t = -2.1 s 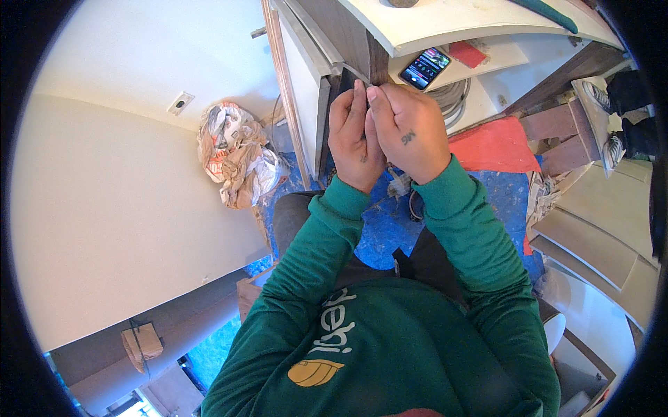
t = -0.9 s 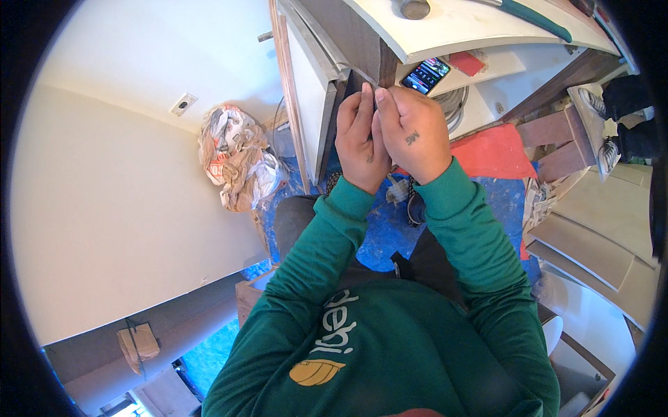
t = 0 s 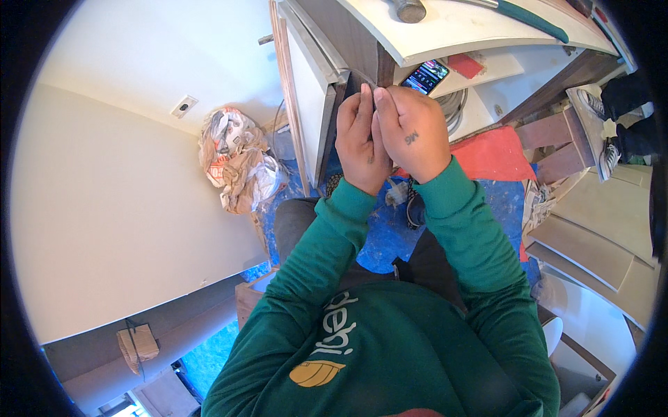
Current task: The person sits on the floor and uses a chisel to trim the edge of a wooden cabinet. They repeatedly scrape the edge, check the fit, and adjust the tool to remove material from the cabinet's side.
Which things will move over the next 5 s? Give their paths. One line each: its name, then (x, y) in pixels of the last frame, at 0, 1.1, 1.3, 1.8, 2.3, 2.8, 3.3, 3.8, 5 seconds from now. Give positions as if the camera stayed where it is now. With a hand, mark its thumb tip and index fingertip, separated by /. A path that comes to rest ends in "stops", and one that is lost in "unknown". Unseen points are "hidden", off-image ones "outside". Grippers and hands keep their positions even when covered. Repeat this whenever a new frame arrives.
flat rectangular metal blade: hidden (369, 83) (371, 85) (394, 166) (457, 219) (447, 218) stops
thin curled strip of edge banding: (361, 75) (361, 75) (361, 75) (361, 75) (361, 75) (366, 93) (336, 78) hidden hidden
left hand: (379, 116)/(366, 85) (377, 112)/(365, 84) (381, 118)/(364, 87) (399, 187)/(384, 151) (393, 122)/(375, 88) (376, 80)/(365, 71) (361, 81)/(365, 83) (295, 200)/(300, 204) (293, 219)/(280, 202)
right hand: (379, 92)/(387, 108) (375, 92)/(383, 108) (378, 98)/(386, 112) (403, 162)/(398, 165) (472, 194)/(462, 192) (461, 194)/(449, 194) (460, 195)/(448, 193) (458, 194)/(447, 194) (453, 193)/(443, 196)

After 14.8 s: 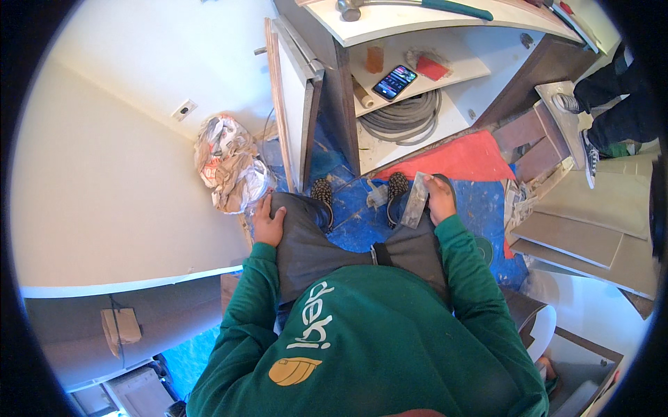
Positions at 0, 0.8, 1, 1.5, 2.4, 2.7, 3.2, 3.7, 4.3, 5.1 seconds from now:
flat rectangular metal blade: (415, 200) (416, 201) (417, 202) (419, 199) (418, 198) (455, 164) outside outside outside outside
left hand: (282, 209)/(268, 196) (283, 210)/(269, 196) (283, 212)/(270, 198) (293, 212)/(283, 194) outside (223, 270)/(252, 258) (291, 197)/(283, 191) (288, 200)/(282, 193) (287, 201)/(280, 193) (294, 200)/(286, 191)
right hand: (427, 177)/(418, 180) (428, 178)/(419, 179) (428, 180)/(419, 181) (429, 177)/(419, 178) (430, 179)/(422, 181) (478, 149)/(466, 146) outside outside outside (376, 90)/(372, 80)

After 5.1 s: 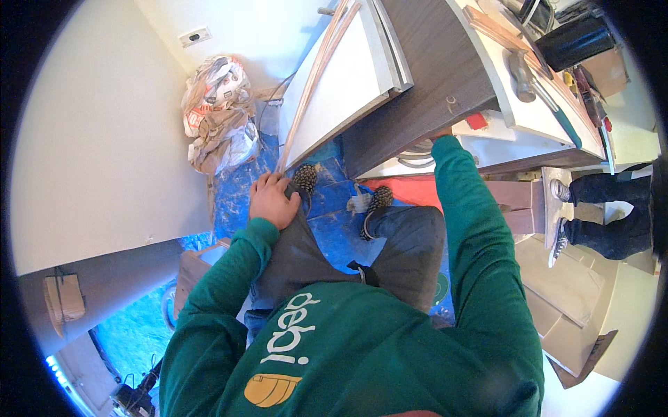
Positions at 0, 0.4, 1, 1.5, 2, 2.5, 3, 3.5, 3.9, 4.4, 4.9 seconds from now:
wide chisel with wooden handle: hidden hidden (426, 141) (447, 219) (411, 245) (406, 257) (420, 217) (404, 171) (403, 155) (405, 148) (421, 141)
left hand: (294, 195)/(287, 181) (292, 196)/(285, 181) (291, 194)/(285, 180) (338, 194)/(337, 194) (446, 242)/(446, 244) (433, 242)/(438, 243) (397, 252)/(406, 210) (398, 201)/(390, 166) (390, 179)/(387, 153) (398, 169)/(394, 144) (417, 164)/(427, 117)
right hand: (418, 112)/(418, 101) (405, 107)/(406, 95) (422, 148)/(428, 142) (432, 248)/(442, 238) (404, 284)/(412, 267) (414, 278)/(400, 279) (442, 222)/(425, 218) (429, 151)/(421, 170) (427, 133)/(421, 155) (434, 129)/(427, 148) (439, 125)/(432, 146)

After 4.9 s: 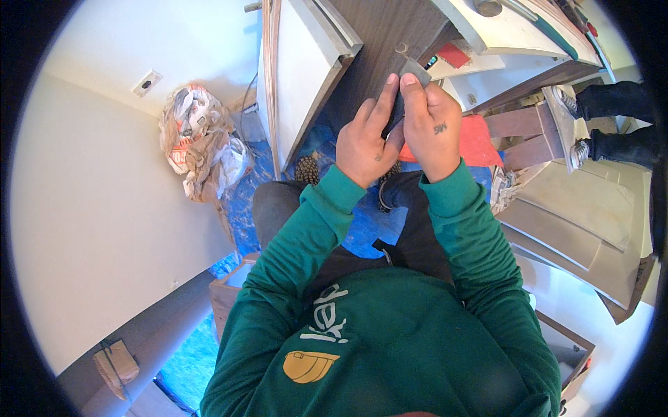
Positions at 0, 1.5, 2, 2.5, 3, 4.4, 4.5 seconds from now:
wide chisel with wooden handle: (401, 99) (399, 78) (401, 71) stops
left hand: (400, 127)/(390, 73) (392, 119)/(386, 68) (395, 115)/(388, 63) (396, 112)/(386, 60) (396, 111)/(390, 61) (402, 116)/(391, 67) (401, 117)/(392, 68)
right hand: (407, 78)/(408, 103) (401, 72)/(403, 97) (405, 67)/(402, 92) (405, 63)/(403, 89) (407, 69)/(404, 91) (405, 73)/(406, 95) (407, 74)/(407, 99)

